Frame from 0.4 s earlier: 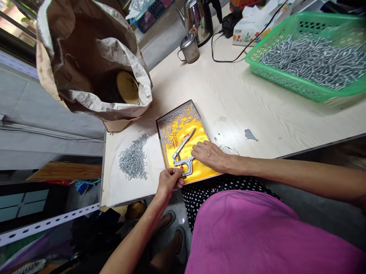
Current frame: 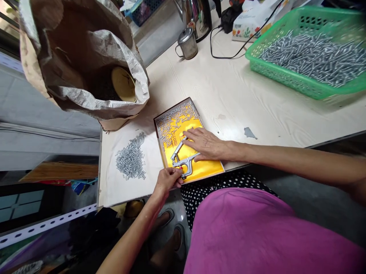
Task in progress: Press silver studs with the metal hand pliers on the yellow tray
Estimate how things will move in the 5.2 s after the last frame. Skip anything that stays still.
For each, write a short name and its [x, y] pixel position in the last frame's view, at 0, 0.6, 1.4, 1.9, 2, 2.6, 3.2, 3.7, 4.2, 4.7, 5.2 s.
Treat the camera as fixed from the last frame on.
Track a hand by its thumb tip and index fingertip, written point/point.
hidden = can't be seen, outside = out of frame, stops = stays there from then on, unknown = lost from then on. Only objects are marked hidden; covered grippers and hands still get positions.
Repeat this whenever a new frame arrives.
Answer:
left hand: [187, 169]/[182, 175] [186, 172]/[183, 178] [185, 172]/[182, 179] [195, 162]/[190, 145] [195, 161]/[191, 148] [197, 165]/[199, 164] [141, 163]/[142, 164] [142, 164]/[145, 165] [182, 168]/[180, 173] [185, 168]/[182, 174] [185, 169]/[183, 174]
right hand: [192, 159]/[184, 144] [185, 139]/[184, 140] [196, 160]/[187, 145] [197, 161]/[194, 148] [198, 157]/[197, 151] [195, 147]/[196, 144] [195, 166]/[197, 165] [198, 156]/[197, 161] [199, 159]/[197, 163] stops

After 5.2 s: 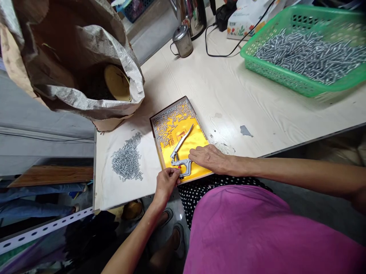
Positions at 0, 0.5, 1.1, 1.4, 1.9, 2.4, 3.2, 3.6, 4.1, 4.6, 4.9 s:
metal hand pliers: [183, 158] [183, 160] [184, 161] [186, 160] [189, 159] [184, 155] [179, 159] [176, 147] [173, 137] [181, 157] [181, 158]
small silver stud: hidden hidden hidden hidden hidden hidden hidden [140, 154] [158, 164] [178, 171] [178, 171]
left hand: [182, 168]/[180, 174] [184, 170]/[181, 177] [183, 170]/[180, 177] [190, 168]/[184, 154] [193, 160]/[191, 154] [192, 163]/[193, 160] [138, 158]/[142, 158] [139, 156]/[142, 155] [159, 164]/[158, 163] [180, 168]/[177, 172] [179, 168]/[178, 173]
right hand: [197, 158]/[194, 161] [193, 162]/[185, 148] [194, 161]/[189, 145] [194, 160]/[191, 150] [195, 157]/[195, 154] [193, 154]/[193, 146] [194, 157]/[195, 160] [193, 147]/[191, 150] [190, 138]/[189, 141] [198, 155]/[195, 158] [197, 156]/[194, 159]

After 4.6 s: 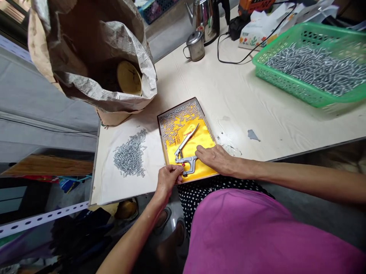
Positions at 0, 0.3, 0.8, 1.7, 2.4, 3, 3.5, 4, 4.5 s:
left hand: [186, 166]/[182, 170] [185, 166]/[183, 171] [184, 170]/[183, 175] [181, 172]/[180, 176] [182, 167]/[183, 170] [182, 167]/[184, 170] [182, 167]/[184, 170] [183, 165]/[180, 164] [195, 160]/[191, 145]
right hand: [204, 154]/[201, 158] [204, 155]/[200, 159] [205, 158]/[199, 160] [200, 160]/[194, 162] [204, 158]/[197, 159] [198, 156]/[194, 154] [195, 159]/[188, 139] [195, 158]/[191, 142] [196, 158]/[193, 146]

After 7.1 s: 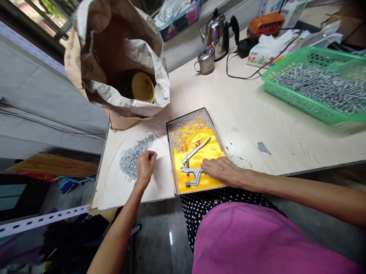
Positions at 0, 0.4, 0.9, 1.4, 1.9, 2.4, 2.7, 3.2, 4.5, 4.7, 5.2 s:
metal hand pliers: [193, 167] [194, 166] [194, 166] [194, 166] [194, 166] [195, 165] [193, 166] [194, 165] [194, 168] [196, 168] [201, 167]
small silver stud: [156, 155] [189, 177] [189, 178] [190, 179] [191, 180] [188, 177] [187, 177] [189, 178] [189, 181] [189, 181] hidden
left hand: [157, 156]/[158, 158] [191, 174]/[187, 181] [190, 177]/[188, 183] [192, 176]/[189, 183] [195, 176]/[189, 183] [190, 173]/[187, 179] [190, 176]/[188, 178] [192, 173]/[187, 179] [188, 179]/[189, 183] [187, 179]/[189, 183] [207, 176]/[200, 160]
right hand: [210, 169]/[207, 173] [207, 168]/[206, 170] [205, 167]/[205, 169] [206, 166]/[205, 169] [206, 166]/[206, 169] [207, 166]/[206, 169] [209, 167]/[207, 170] [210, 167]/[207, 171] [205, 171]/[195, 150] [206, 170]/[196, 151] [205, 169]/[197, 157]

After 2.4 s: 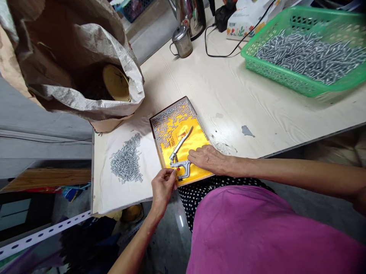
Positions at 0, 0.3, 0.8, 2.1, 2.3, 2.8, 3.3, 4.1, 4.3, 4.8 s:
left hand: [177, 168]/[176, 174] [178, 170]/[178, 173] [179, 168]/[176, 174] [178, 173]/[179, 177] [177, 174]/[179, 177] [195, 168]/[187, 153] [193, 163]/[190, 162] [153, 165]/[157, 163] [137, 168]/[141, 166] [138, 155]/[142, 158]
right hand: [194, 158]/[193, 161] [196, 158]/[195, 162] [197, 158]/[195, 163] [194, 163]/[181, 143] [194, 162]/[181, 145] [192, 161]/[182, 151] [194, 160]/[199, 160] [188, 159]/[191, 156] [190, 156]/[192, 157] [190, 159]/[194, 161]

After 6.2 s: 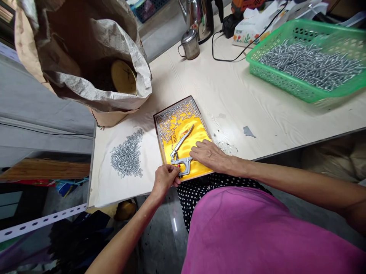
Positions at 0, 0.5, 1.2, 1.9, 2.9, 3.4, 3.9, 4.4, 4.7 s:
metal hand pliers: [183, 156] [184, 157] [184, 158] [190, 154] stops
left hand: [178, 168]/[179, 173] [179, 169]/[179, 176] [179, 169]/[180, 176] [193, 160]/[190, 145] [194, 160]/[192, 149] [196, 159]/[191, 151] [196, 160]/[192, 153] [196, 160]/[191, 149] [196, 156]/[189, 148]
right hand: [194, 156]/[195, 159] [195, 155]/[195, 159] [193, 159]/[187, 142] [197, 159]/[193, 145] [199, 158]/[196, 148] [198, 158]/[196, 148] [198, 158]/[197, 150] [198, 158]/[196, 147] [194, 157]/[194, 147]

